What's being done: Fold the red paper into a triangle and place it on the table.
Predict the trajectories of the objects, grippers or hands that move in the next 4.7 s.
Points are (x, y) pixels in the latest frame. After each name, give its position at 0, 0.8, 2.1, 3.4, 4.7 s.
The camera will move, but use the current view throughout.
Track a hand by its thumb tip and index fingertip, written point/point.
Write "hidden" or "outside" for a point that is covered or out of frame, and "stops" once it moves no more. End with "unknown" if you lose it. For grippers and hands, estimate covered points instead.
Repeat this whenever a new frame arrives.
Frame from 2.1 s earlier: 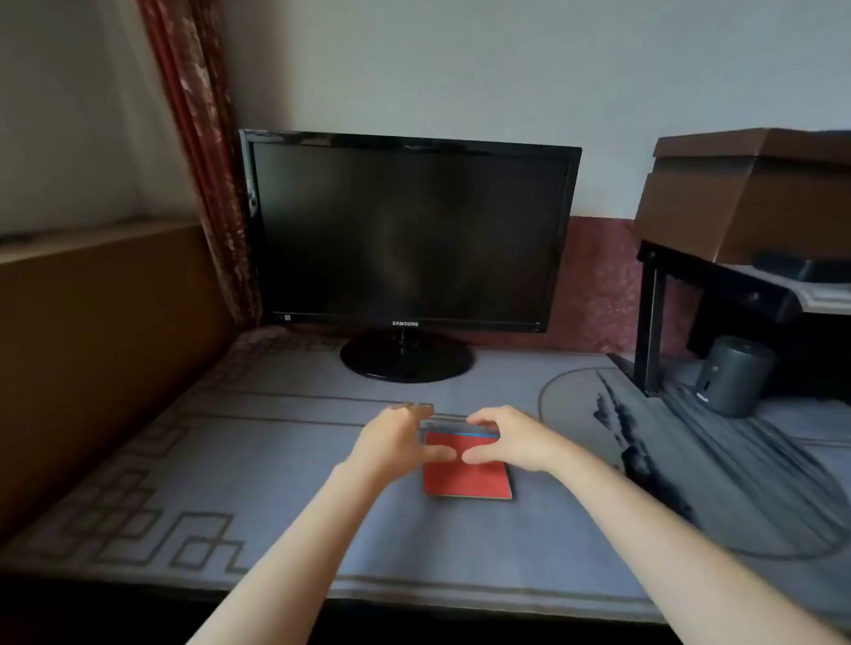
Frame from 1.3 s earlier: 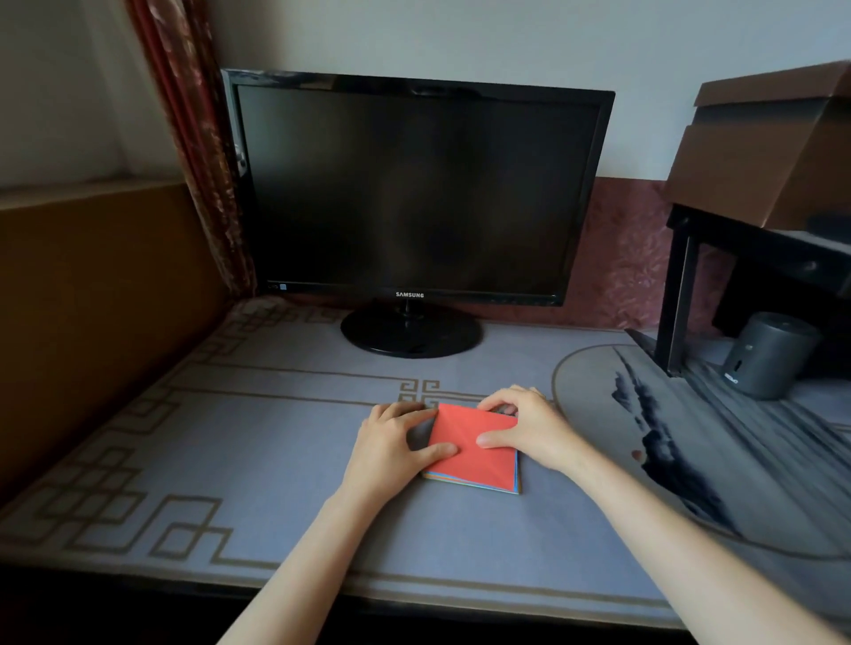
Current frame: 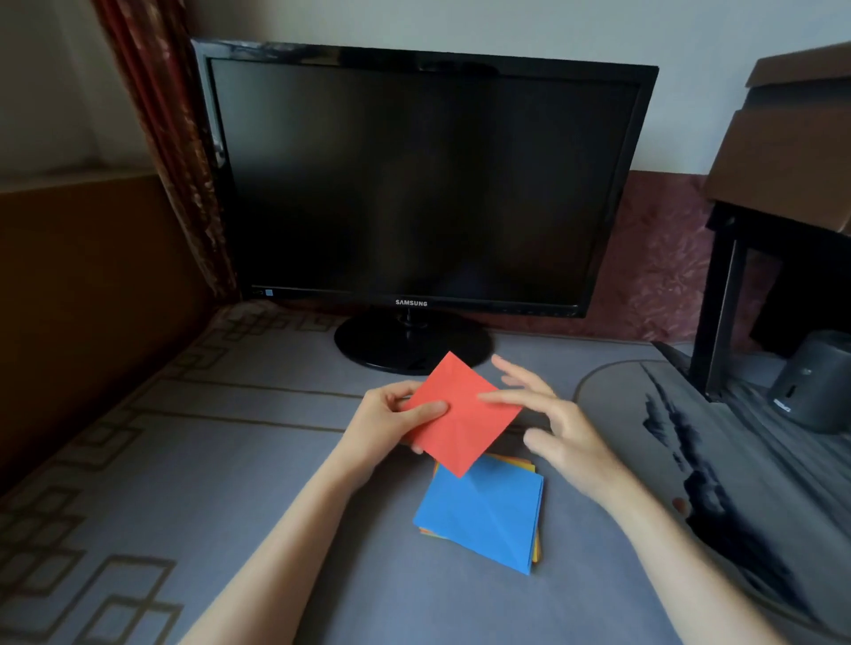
red square paper: (459, 414) (480, 406) (471, 395) (468, 387) (471, 420)
left hand: (447, 406)/(448, 397) (475, 407)/(482, 408) (475, 419)/(470, 404) (475, 410)/(471, 401) (455, 409)/(462, 397)
right hand: (527, 440)/(476, 401) (492, 406)/(495, 403) (473, 427)/(474, 418) (490, 399)/(476, 406) (495, 404)/(499, 375)

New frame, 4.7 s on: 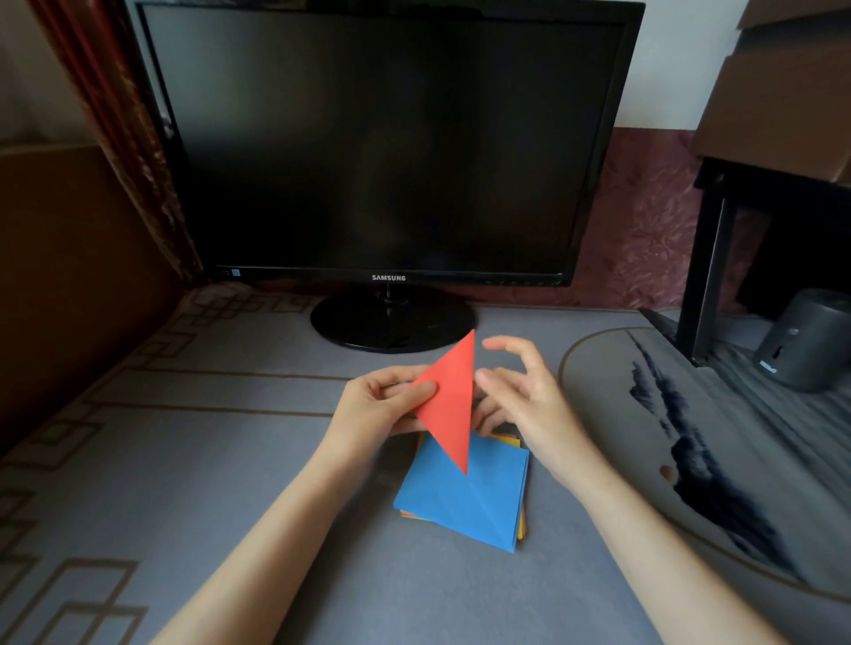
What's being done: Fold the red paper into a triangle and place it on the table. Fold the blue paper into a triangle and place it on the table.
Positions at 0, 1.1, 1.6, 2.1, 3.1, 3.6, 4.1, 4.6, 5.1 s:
red square paper: (451, 398) (450, 402) (454, 392) (468, 414) (430, 401) (440, 409) (489, 395) (485, 376) (485, 376)
blue square paper: (468, 487) (468, 487) (468, 487) (468, 487) (468, 487) (468, 487) (463, 481) (453, 469) (461, 423)
left hand: (434, 387)/(441, 373) (434, 364)/(443, 351) (432, 367)/(429, 358) (454, 386)/(448, 376) (428, 365)/(428, 381) (443, 373)/(447, 386) (453, 454)/(430, 418) (442, 430)/(423, 422) (448, 405)/(440, 396)
right hand: (475, 380)/(479, 349) (468, 386)/(465, 378) (462, 385)/(458, 384) (468, 381)/(461, 391) (450, 399)/(452, 420) (459, 404)/(461, 394) (511, 385)/(518, 387) (504, 358)/(500, 367) (467, 388)/(470, 370)

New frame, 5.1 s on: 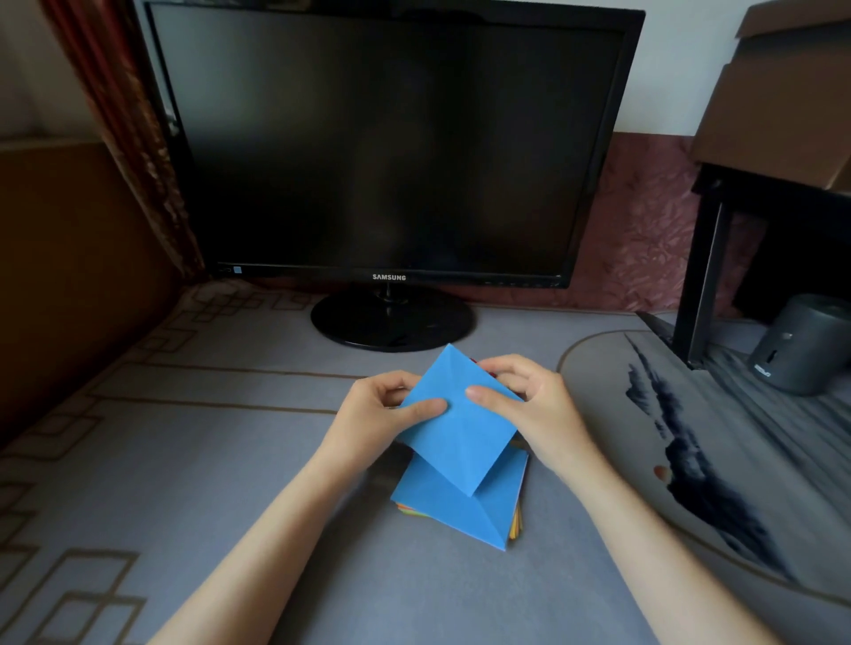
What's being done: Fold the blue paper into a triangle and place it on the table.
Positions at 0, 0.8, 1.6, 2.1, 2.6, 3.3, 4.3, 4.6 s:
blue square paper: (460, 420) (453, 394) (455, 377) (460, 369) (469, 369) (451, 394) (446, 386) (441, 383)
left hand: (447, 403)/(440, 394) (431, 360)/(458, 392) (454, 403)/(449, 388) (460, 411)/(460, 386) (457, 423)/(469, 390) (444, 380)/(454, 371) (478, 408)/(469, 386) (472, 400)/(466, 379)
right hand: (466, 387)/(469, 369) (468, 393)/(474, 384) (461, 401)/(461, 392) (469, 379)/(472, 402) (510, 350)/(505, 374) (481, 368)/(472, 382) (471, 369)/(464, 391) (461, 396)/(457, 413)

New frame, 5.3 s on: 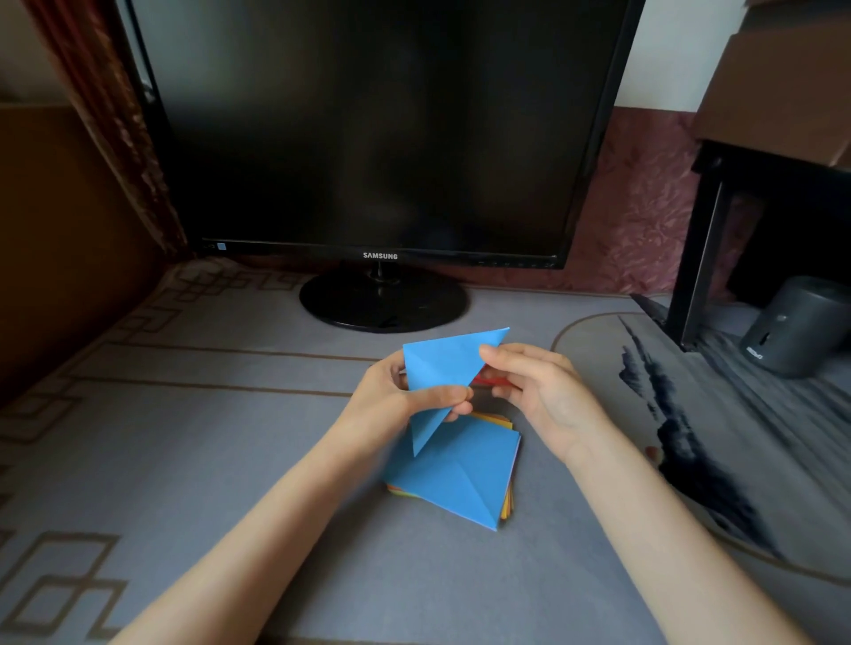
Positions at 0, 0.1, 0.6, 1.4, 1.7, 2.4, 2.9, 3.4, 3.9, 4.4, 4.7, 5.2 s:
blue square paper: (443, 371) (444, 371) (446, 377) (461, 349) (445, 388) (458, 341) (443, 383) (453, 375) (451, 372) (446, 368) (446, 376) (438, 405)
left hand: (470, 397)/(465, 375) (470, 397)/(464, 375) (467, 406)/(459, 379) (460, 395)/(449, 386) (434, 361)/(439, 358) (435, 371)/(452, 362) (425, 351)/(432, 342) (427, 351)/(439, 340) (419, 346)/(433, 339) (412, 344)/(424, 333) (420, 346)/(429, 343) (446, 365)/(445, 373)
right hand: (479, 351)/(477, 356) (484, 348)/(479, 354) (510, 329)/(503, 335) (478, 353)/(478, 350) (459, 376)/(463, 351) (475, 349)/(468, 344) (456, 375)/(453, 358) (459, 357)/(455, 364) (465, 352)/(453, 359) (457, 358)/(448, 368) (455, 370)/(452, 376) (437, 386)/(435, 389)

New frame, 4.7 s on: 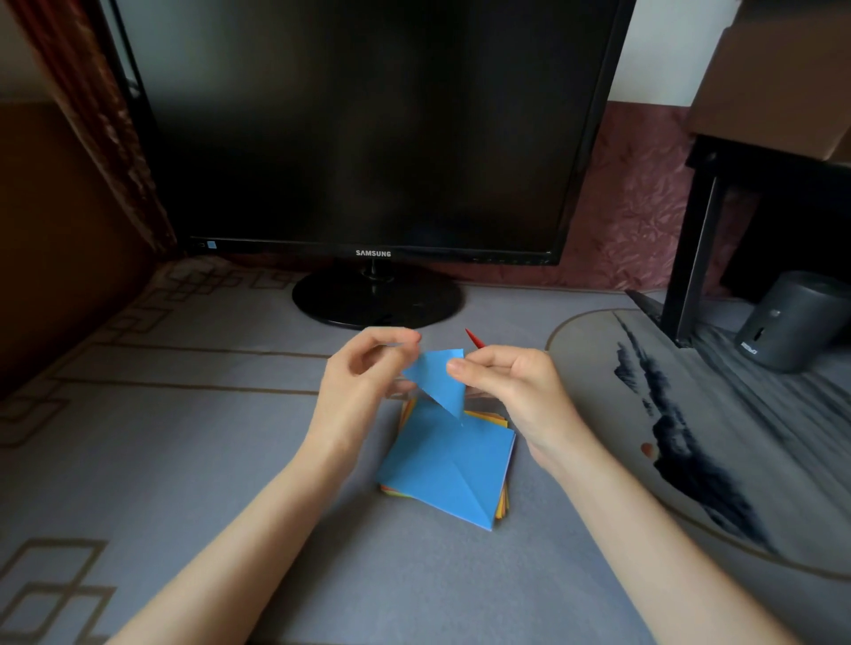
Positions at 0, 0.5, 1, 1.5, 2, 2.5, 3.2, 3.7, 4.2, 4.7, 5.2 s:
blue square paper: (439, 375) (432, 405) (411, 381) (420, 382) (385, 377) (374, 372) (371, 348) stops
blue square paper: (451, 463) (451, 463) (451, 463) (451, 463) (451, 463) (445, 453) (440, 428) (432, 379) (430, 361) (451, 366) (453, 366)
left hand: (413, 344)/(422, 341) (439, 363)/(439, 371) (414, 342)/(415, 355) (413, 343)/(417, 359) (385, 339)/(380, 359) (379, 338)/(371, 348) (392, 308)/(390, 318) (425, 357)/(427, 352) (420, 353)/(431, 360) (448, 372)/(451, 361) (447, 377)/(451, 363)
right hand: (449, 368)/(446, 375) (431, 385)/(429, 388) (436, 383)/(432, 396) (439, 377)/(456, 406) (437, 383)/(472, 401) (425, 439)/(436, 398) (447, 380)/(452, 377) (467, 338)/(458, 315) (435, 391)/(431, 387) (462, 355)/(470, 349) (467, 351)/(469, 352)

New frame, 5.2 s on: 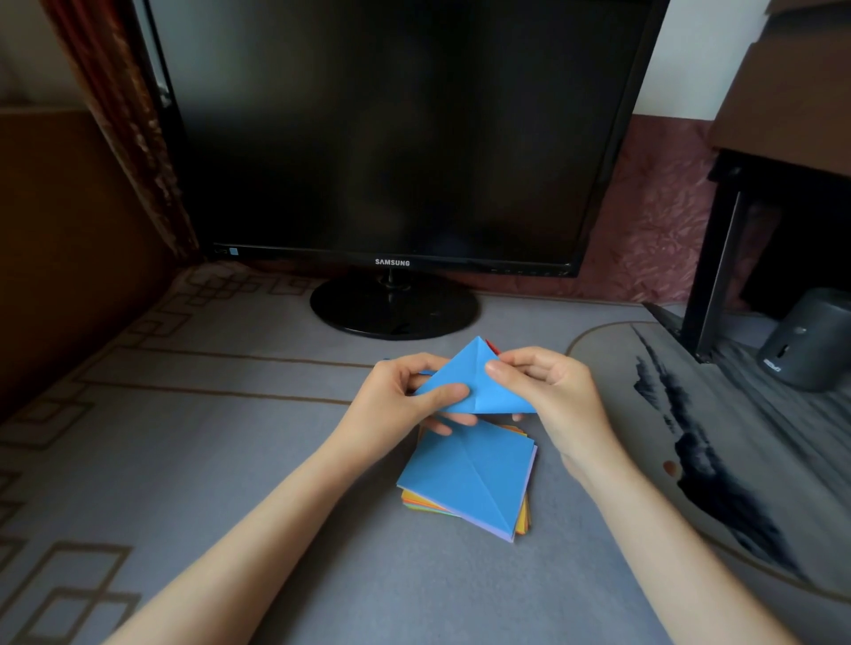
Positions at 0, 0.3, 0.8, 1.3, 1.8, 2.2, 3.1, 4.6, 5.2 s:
blue square paper: (477, 380) (472, 377) (460, 347) (463, 342) (463, 346) (463, 348) (486, 351) (474, 368) (465, 385)
left hand: (469, 390)/(473, 376) (475, 406)/(466, 391) (469, 372)/(461, 357) (470, 371)/(466, 357) (469, 373)/(463, 357) (467, 377)/(458, 360) (466, 420)/(486, 350) (458, 374)/(467, 380) (441, 358)/(445, 344)
right hand: (488, 364)/(490, 364) (486, 360)/(488, 362) (471, 374)/(470, 390) (485, 358)/(491, 372) (512, 343)/(515, 354) (461, 370)/(462, 384) (489, 360)/(487, 369) (488, 366)/(488, 350) (465, 377)/(464, 372)

